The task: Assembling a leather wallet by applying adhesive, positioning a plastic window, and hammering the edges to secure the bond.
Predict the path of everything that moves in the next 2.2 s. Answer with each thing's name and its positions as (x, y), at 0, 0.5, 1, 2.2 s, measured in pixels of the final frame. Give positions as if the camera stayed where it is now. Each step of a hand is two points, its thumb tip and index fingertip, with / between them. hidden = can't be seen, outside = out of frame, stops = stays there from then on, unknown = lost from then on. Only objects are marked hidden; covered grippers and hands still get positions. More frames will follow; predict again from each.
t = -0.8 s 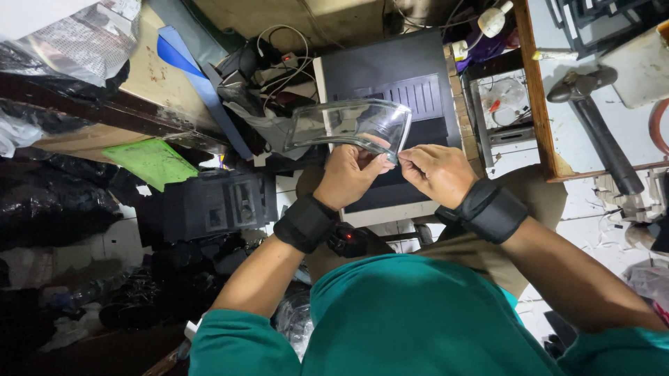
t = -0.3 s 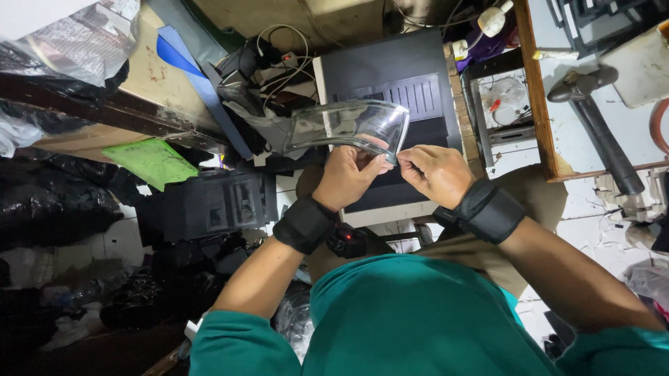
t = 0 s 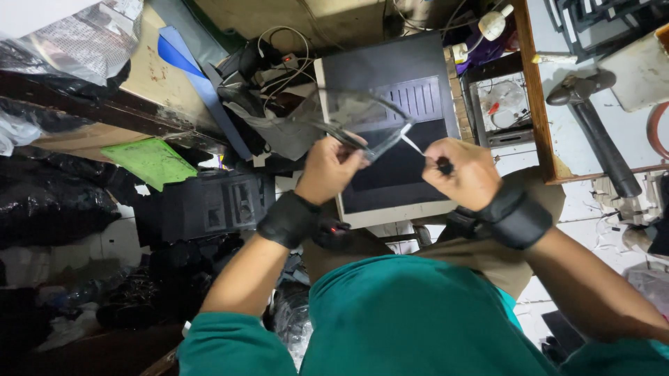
clear plastic window with black border: (353, 117) (307, 102) (418, 140) (399, 194)
left hand: (363, 152)/(369, 143) (347, 139)/(341, 149) (347, 144)/(353, 142) (343, 187)/(336, 187)
right hand: (426, 162)/(428, 163) (438, 191)/(441, 188) (496, 98)/(435, 105) (452, 180)/(452, 174)

